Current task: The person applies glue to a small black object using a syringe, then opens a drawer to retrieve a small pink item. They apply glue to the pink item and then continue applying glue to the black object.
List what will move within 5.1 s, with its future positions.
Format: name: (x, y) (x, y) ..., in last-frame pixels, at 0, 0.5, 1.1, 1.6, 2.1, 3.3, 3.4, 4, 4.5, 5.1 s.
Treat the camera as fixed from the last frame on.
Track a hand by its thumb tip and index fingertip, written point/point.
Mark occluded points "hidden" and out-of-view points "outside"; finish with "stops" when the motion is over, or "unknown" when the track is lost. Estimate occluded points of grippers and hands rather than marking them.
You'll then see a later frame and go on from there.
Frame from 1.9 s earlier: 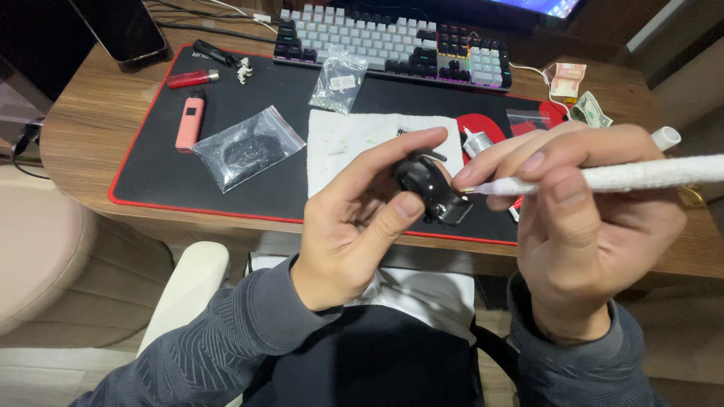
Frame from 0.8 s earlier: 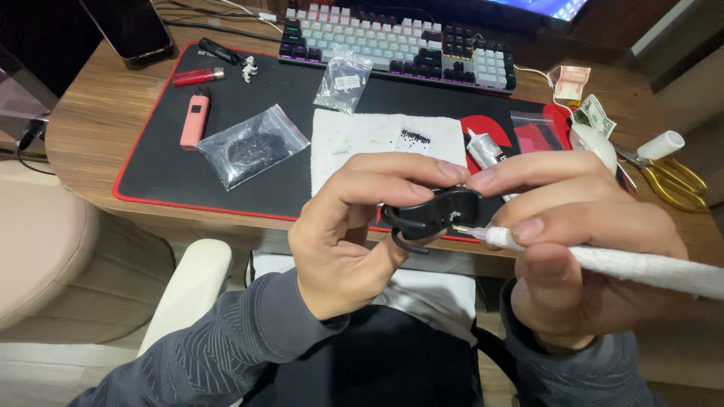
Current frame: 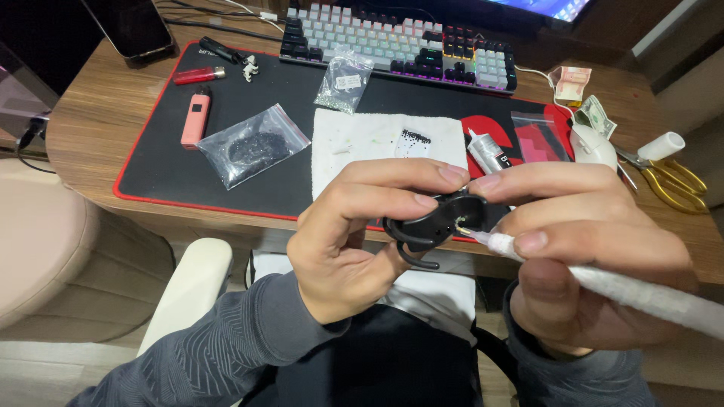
right hand: (551, 268)/(537, 242) (545, 269)/(538, 245) (549, 270)/(539, 242) (550, 272)/(541, 246) (551, 267)/(534, 242) (561, 260)/(550, 243) (559, 261)/(551, 239) (550, 265)/(535, 238) (553, 268)/(536, 247) (542, 271)/(529, 246)

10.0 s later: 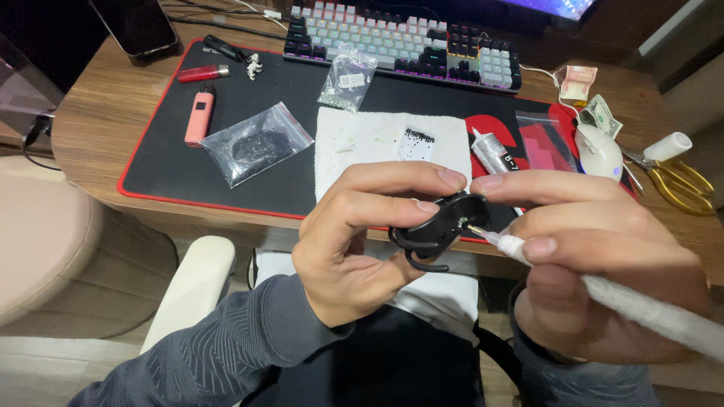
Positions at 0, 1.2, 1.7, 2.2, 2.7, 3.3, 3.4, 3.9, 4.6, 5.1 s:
small black plastic clip with hook: (439, 226) (336, 90) (334, 157) (317, 166) (320, 180) (300, 190) (302, 188) (311, 173) stops
white applicator pen with pink end: (615, 296) (613, 128) (485, 133) (494, 142) (569, 132) (465, 173) (460, 172) (456, 173) (437, 181) (398, 238)
left hand: (435, 245)/(422, 217) (341, 107)/(316, 58) (336, 169)/(328, 142) (326, 171)/(319, 157) (356, 170)/(333, 119) (315, 211)/(311, 168) (316, 205)/(314, 169) (317, 184)/(317, 163) (317, 191)/(307, 164) (335, 199)/(352, 181)
right hand: (551, 270)/(531, 249) (551, 107)/(546, 118) (474, 127)/(455, 129) (492, 142)/(466, 139) (521, 131)/(526, 105) (432, 156)/(425, 135) (426, 157)/(420, 136) (424, 159)/(416, 140) (406, 172)/(397, 151) (362, 221)/(361, 179)

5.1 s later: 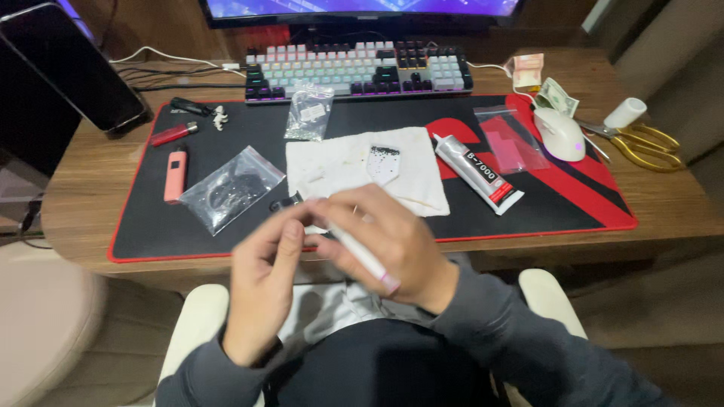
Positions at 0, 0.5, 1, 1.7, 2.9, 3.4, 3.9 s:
white applicator pen with pink end: (358, 251) (284, 260) (302, 277) hidden hidden hidden hidden
thin metal pusher tool: (596, 148) (596, 148) (589, 137) (657, 86) (498, 241) (497, 252) (487, 274)
left hand: (298, 226)/(315, 205) (250, 211)/(288, 216) (301, 236)/(321, 226) (357, 265)/(375, 268) (372, 252)/(380, 228) (376, 261)/(381, 237) (371, 256)/(375, 236)
right hand: (321, 242)/(313, 203) (329, 249)/(296, 235) (589, 136)/(595, 131) (662, 102)/(657, 104) (429, 245)/(424, 237) (426, 254)/(424, 245) (411, 267)/(408, 252)

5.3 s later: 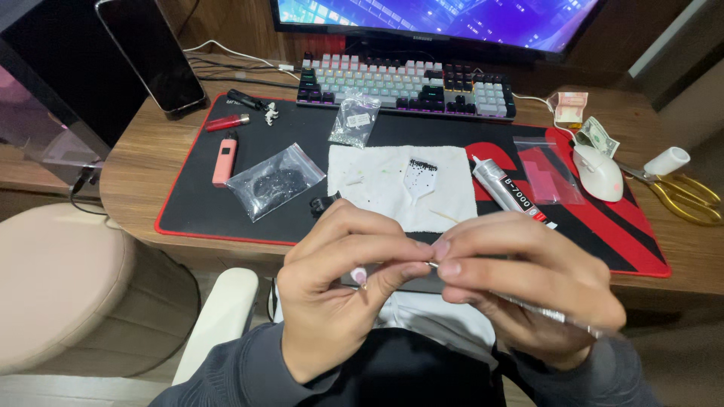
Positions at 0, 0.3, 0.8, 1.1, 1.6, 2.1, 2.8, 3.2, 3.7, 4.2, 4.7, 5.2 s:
white applicator pen with pink end: (360, 275) (284, 188) (219, 127) (214, 195) (197, 315) (198, 327) (215, 372) (231, 337) (271, 338) (258, 326) (242, 310) (223, 351)
thin metal pusher tool: (526, 305) (684, 146) (631, 223) (638, 225) stops
wide white drawer with wooden front: (389, 277) (389, 277) (389, 277) (389, 277) (352, 252) (345, 356) (344, 349) (338, 341) stops
left hand: (421, 262)/(426, 253) (347, 166)/(332, 176) (247, 121)/(237, 111) (225, 164)/(225, 194) (222, 284)/(219, 288) (249, 305)/(246, 295) (283, 386)/(267, 374) (263, 319)/(270, 301) (309, 331)/(331, 302) (314, 348)/(332, 338) (291, 306)/(281, 287) (242, 325)/(259, 286)
right hand: (446, 292)/(450, 265) (637, 147)/(614, 153) (618, 237)/(646, 253) (444, 285)/(430, 283) (375, 271)/(380, 270) (373, 397)/(363, 367) outside outside outside/(372, 403) (397, 334)/(392, 303) (453, 257)/(452, 248) (381, 354)/(387, 289)

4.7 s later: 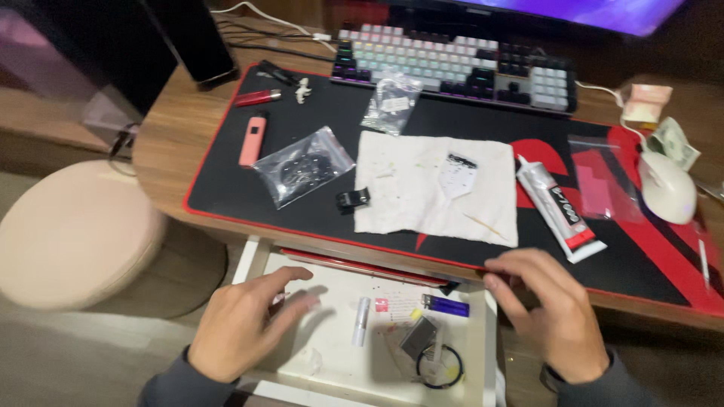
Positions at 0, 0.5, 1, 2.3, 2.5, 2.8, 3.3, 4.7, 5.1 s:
white applicator pen with pink end: (266, 302) (247, 330) (257, 297) (340, 268) (345, 260) (417, 303) (494, 384) (357, 141) (331, 15)
wide white drawer with wooden front: (362, 333) (362, 333) (362, 333) (367, 275) (369, 275) (368, 284) hidden hidden hidden
wood-fronted drawer holding documents: (643, 353) (643, 353) (643, 353) (626, 312) (641, 331) (633, 403) outside hidden hidden
left hand: (314, 303)/(305, 281) (266, 307)/(283, 270) (287, 281)/(292, 254) (370, 287)/(399, 240) (383, 253)/(404, 240) (463, 333)/(479, 306) outside (396, 133)/(396, 123) (365, 17)/(363, 15)
right hand: (487, 278)/(488, 268) (398, 352)/(411, 288) (398, 383)/(401, 326) (608, 316)/(614, 328) (599, 342)/(609, 355) outside outside (608, 362)/(580, 328) (520, 124)/(508, 109)

